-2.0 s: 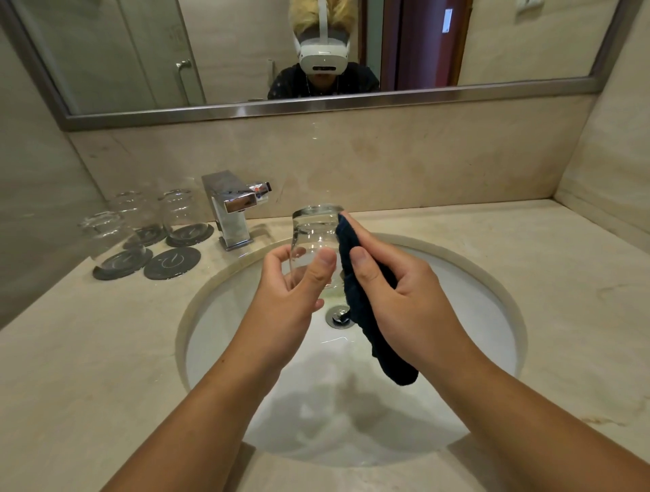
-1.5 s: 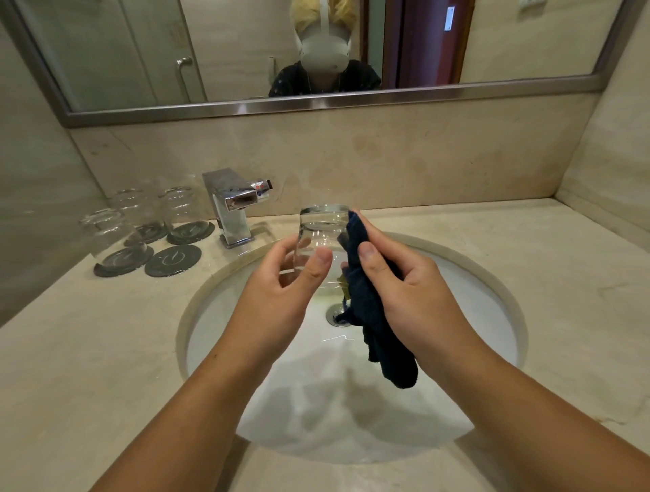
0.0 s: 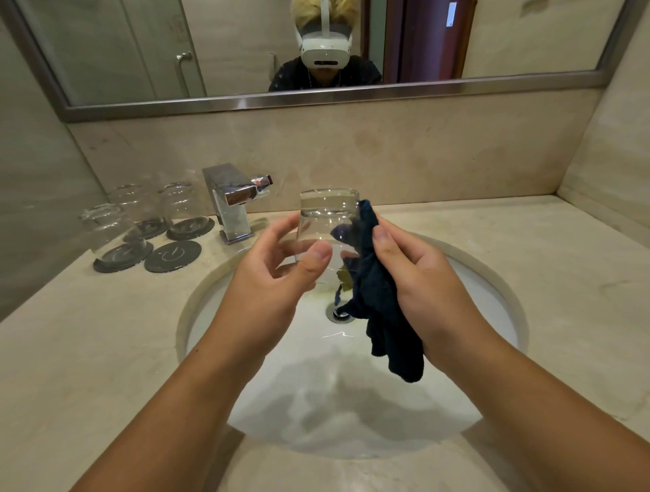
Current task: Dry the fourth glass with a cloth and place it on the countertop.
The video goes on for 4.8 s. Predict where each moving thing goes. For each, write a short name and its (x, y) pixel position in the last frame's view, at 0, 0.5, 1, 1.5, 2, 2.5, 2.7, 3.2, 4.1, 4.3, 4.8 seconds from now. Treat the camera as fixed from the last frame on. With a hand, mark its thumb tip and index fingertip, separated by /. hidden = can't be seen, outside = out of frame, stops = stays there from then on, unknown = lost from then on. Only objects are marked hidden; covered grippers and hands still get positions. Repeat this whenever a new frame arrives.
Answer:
clear drinking glass: (328, 231) (331, 244) (338, 243) (336, 240) (337, 234) (332, 245) (337, 236) (333, 244) (338, 232) stops
left hand: (338, 237)/(307, 214) (345, 252)/(314, 225) (354, 259)/(320, 224) (323, 254)/(319, 229) (329, 248)/(321, 231) (346, 249)/(316, 235) (334, 247)/(320, 234) (342, 254)/(317, 231) (336, 238)/(327, 225) (339, 242)/(319, 216) (323, 244)/(313, 229)
right hand: (374, 229)/(349, 212) (374, 232)/(350, 215) (380, 232)/(362, 207) (381, 229)/(362, 209) (382, 226)/(355, 214) (375, 231)/(357, 205) (382, 226)/(359, 213) (378, 229)/(360, 202) (382, 226)/(363, 207) (381, 225)/(364, 202) (382, 227)/(357, 214)

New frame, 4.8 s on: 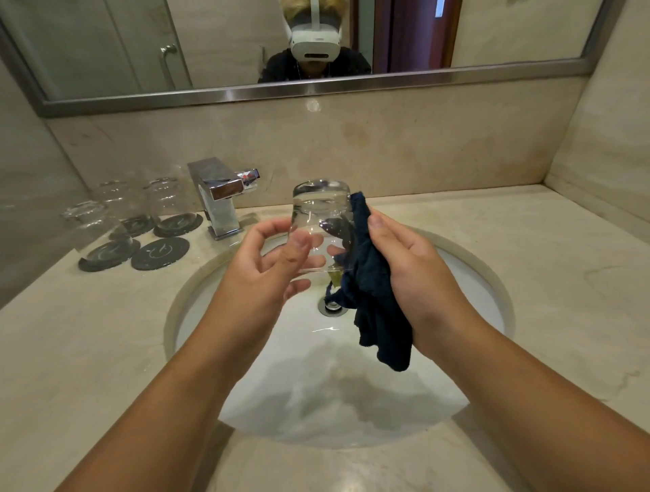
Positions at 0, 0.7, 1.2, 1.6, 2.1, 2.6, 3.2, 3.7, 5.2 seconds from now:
left hand: (307, 235)/(299, 221) (312, 228)/(305, 217) (323, 245)/(305, 219) (342, 247)/(307, 214) (321, 236)/(307, 224) (316, 246)/(308, 220) (320, 246)/(301, 225) (339, 251)/(315, 232) (315, 228)/(308, 227)
right hand: (368, 218)/(343, 206) (372, 218)/(344, 207) (372, 216)/(342, 208) (372, 220)/(351, 196) (373, 218)/(344, 220) (377, 217)/(348, 212) (372, 218)/(344, 212) (370, 220)/(344, 210) (374, 213)/(339, 226)

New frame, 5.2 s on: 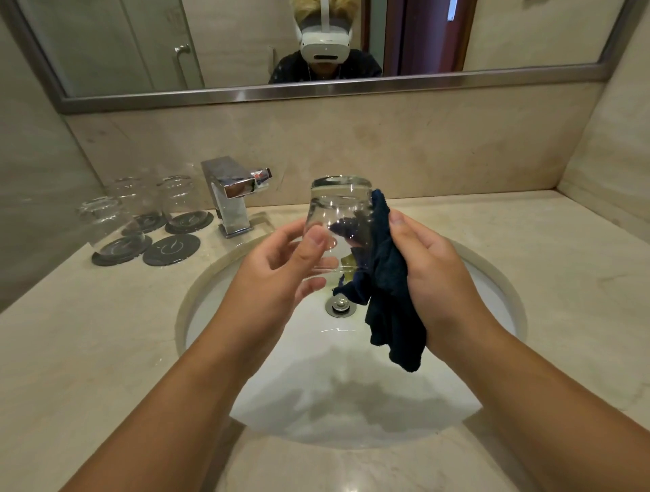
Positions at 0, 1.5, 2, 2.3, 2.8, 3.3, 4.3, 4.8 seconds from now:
clear drinking glass: (338, 223) (329, 243) (328, 245) (333, 248) (296, 223) (338, 225) stops
dark blue cloth: (390, 284) (383, 290) (382, 292) (393, 292) (390, 276) (378, 297) (371, 329) (381, 328)
left hand: (330, 228)/(321, 227) (323, 237)/(331, 240) (341, 248)/(345, 233) (333, 253)/(346, 240) (287, 215)/(293, 222) (343, 247)/(334, 226) (333, 239)/(326, 213) (337, 241)/(331, 214)
right hand: (389, 214)/(353, 227) (376, 225)/(349, 209) (373, 225)/(348, 207) (377, 224)/(347, 234) (388, 233)/(370, 222) (340, 249)/(345, 228) (348, 298)/(310, 228) (354, 298)/(312, 239)

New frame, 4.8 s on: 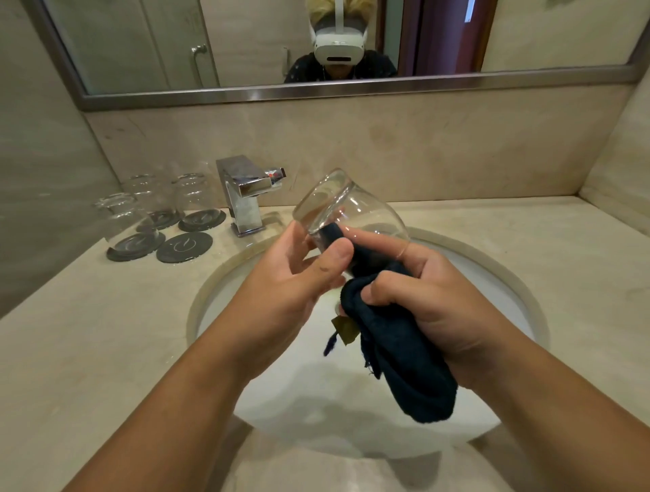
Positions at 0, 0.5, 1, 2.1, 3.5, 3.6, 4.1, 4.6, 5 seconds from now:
clear drinking glass: (352, 222) (318, 213) (332, 218) (358, 229) (345, 236) (347, 237) (344, 236) (354, 229) (351, 233)
dark blue cloth: (398, 335) (385, 281) (385, 287) (403, 318) (378, 328) (383, 331) (373, 327) (384, 319) (388, 325)
left hand: (354, 243)/(348, 216) (318, 213)/(315, 221) (329, 231)/(333, 232) (366, 261)/(353, 199) (368, 255)/(333, 219) (365, 262)/(331, 223) (373, 259)/(340, 208) (368, 258)/(346, 215) (368, 263)/(346, 206)
right hand: (370, 302)/(328, 241) (363, 271)/(388, 222) (373, 235)/(374, 215) (361, 290)/(336, 231) (345, 303)/(320, 254) (341, 311)/(320, 254) (338, 300)/(321, 252) (334, 309)/(331, 245) (340, 309)/(328, 247)

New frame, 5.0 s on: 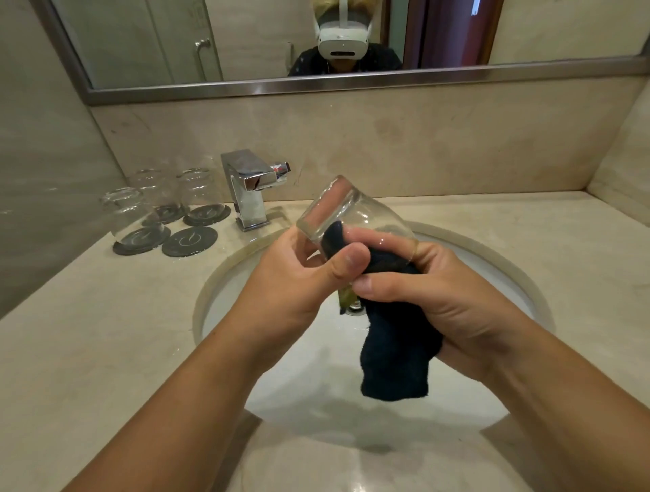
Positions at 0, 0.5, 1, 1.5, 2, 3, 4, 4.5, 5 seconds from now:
clear drinking glass: (356, 226) (349, 229) (348, 225) (359, 218) (357, 223) (347, 232) (355, 234) (356, 231) (344, 238)
dark blue cloth: (394, 318) (381, 321) (378, 317) (390, 306) (396, 314) (382, 320) (396, 318) (403, 317) (398, 325)
left hand: (375, 256)/(351, 200) (372, 247)/(346, 215) (372, 233)/(356, 218) (358, 243)/(349, 196) (371, 254)/(345, 205) (367, 239)/(350, 235) (367, 262)/(328, 193) (360, 269)/(323, 192) (347, 247)/(317, 207)
right hand: (346, 302)/(334, 239) (341, 296)/(325, 247) (341, 284)/(334, 239) (348, 285)/(344, 226) (352, 291)/(339, 231) (345, 291)/(329, 247) (356, 300)/(337, 245) (365, 298)/(341, 241) (354, 299)/(330, 243)

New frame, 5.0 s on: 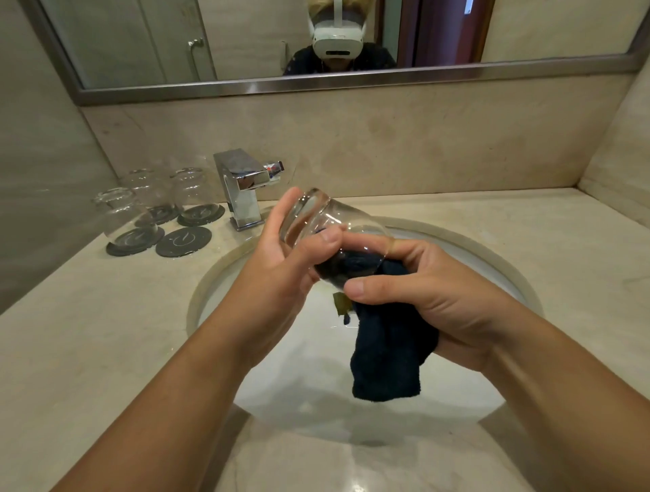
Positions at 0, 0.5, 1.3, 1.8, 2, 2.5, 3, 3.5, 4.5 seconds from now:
clear drinking glass: (336, 235) (340, 225) (344, 231) (336, 231) (337, 236) (341, 229) (338, 225) (334, 222) (321, 240)
dark blue cloth: (389, 321) (386, 312) (398, 302) (387, 306) (387, 317) (385, 310) (397, 296) (405, 281) (378, 274)
left hand: (339, 244)/(309, 206) (361, 242)/(323, 210) (347, 260)/(317, 197) (351, 248)/(310, 192) (349, 260)/(308, 188) (365, 248)/(333, 218) (359, 237)/(328, 195) (343, 246)/(315, 190) (335, 220)/(336, 245)
right hand: (346, 296)/(322, 241) (344, 289)/(330, 238) (357, 270)/(337, 228) (352, 278)/(335, 232) (343, 297)/(328, 264) (343, 290)/(337, 253) (361, 266)/(342, 233) (378, 235)/(351, 223) (346, 258)/(351, 214)

